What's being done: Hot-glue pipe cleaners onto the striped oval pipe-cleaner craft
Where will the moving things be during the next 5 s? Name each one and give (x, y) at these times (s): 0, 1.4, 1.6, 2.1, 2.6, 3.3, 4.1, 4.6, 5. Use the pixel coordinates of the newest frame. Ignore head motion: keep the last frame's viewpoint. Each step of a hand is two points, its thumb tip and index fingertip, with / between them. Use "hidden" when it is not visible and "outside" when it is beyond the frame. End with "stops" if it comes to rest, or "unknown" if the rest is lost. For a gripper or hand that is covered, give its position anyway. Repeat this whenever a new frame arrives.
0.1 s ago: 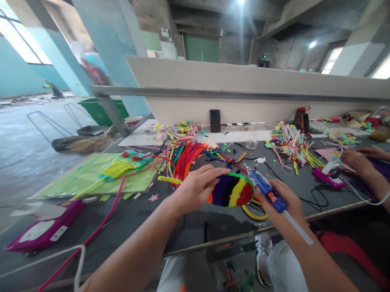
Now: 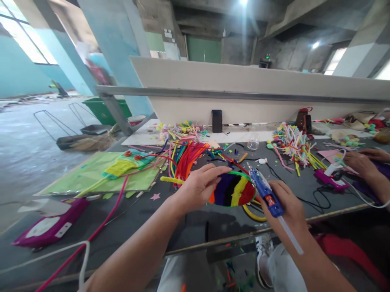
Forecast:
blue hot glue gun: (265, 192) (260, 191) (270, 191) (271, 196) (271, 196) (269, 198) (258, 201) (262, 200) (255, 203)
right hand: (263, 197)/(261, 190) (262, 197)/(258, 190) (260, 190)/(261, 188) (258, 194)/(261, 201) (263, 195)/(264, 202) (262, 198)/(264, 207) (254, 202)/(254, 205) (256, 200)/(259, 206) (252, 204)/(254, 209)

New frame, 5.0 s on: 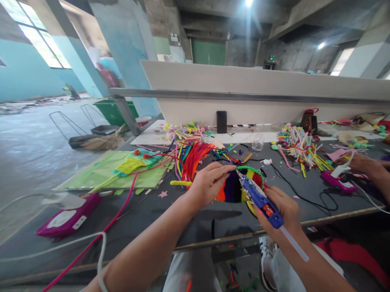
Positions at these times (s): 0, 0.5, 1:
blue hot glue gun: (261, 201) (269, 199) (275, 197)
right hand: (258, 203)/(260, 207) (263, 200)/(267, 204) (268, 199)/(271, 204)

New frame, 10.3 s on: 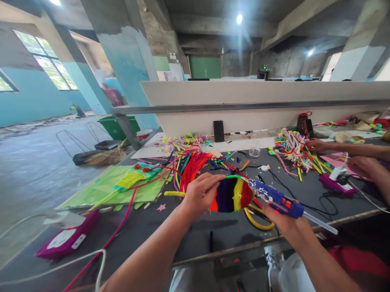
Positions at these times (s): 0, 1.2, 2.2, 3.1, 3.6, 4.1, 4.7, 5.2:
striped oval pipe-cleaner craft: (230, 195) (232, 194) (230, 194) (230, 190) (231, 194) (226, 186) (222, 182) (220, 176)
blue hot glue gun: (277, 200) (274, 198) hidden (282, 193) (270, 192) (282, 188) (279, 192) (271, 197)
left hand: (218, 184)/(225, 178) (217, 185)/(225, 178) (218, 186)/(227, 179) (214, 176)/(217, 169) (218, 182)/(226, 176) (212, 172)/(212, 165) (210, 171)/(209, 164) (205, 170)/(204, 163)

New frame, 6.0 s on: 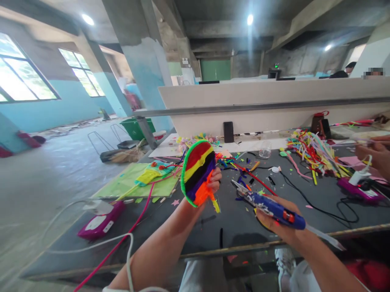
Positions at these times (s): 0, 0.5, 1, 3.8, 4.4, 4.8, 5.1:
striped oval pipe-cleaner craft: (199, 172) (199, 170) (199, 168) hidden (245, 220) (260, 264) (258, 213)
blue hot glue gun: (273, 210) (266, 201) (262, 196) (234, 217) (237, 233) (241, 257) outside

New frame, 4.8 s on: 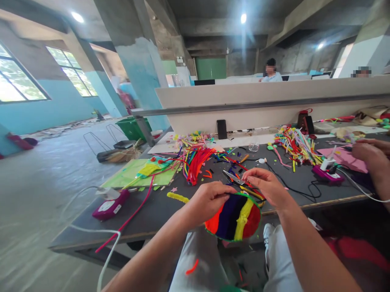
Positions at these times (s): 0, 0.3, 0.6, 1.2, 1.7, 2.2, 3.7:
striped oval pipe-cleaner craft: (233, 217) (236, 187) (231, 171) (231, 163) (248, 154) (249, 155) (244, 158)
left hand: (228, 197)/(238, 193) (219, 176)/(219, 169) (211, 166)/(209, 161) (214, 167)/(212, 167) (227, 170)/(224, 164) (215, 163)/(216, 159) (217, 167)/(220, 162)
right hand: (248, 178)/(247, 177) (253, 170)/(253, 166) (232, 187)/(231, 181) (226, 185)/(226, 181) (242, 175)/(243, 172) (247, 176)/(249, 178) (244, 177)/(249, 183)

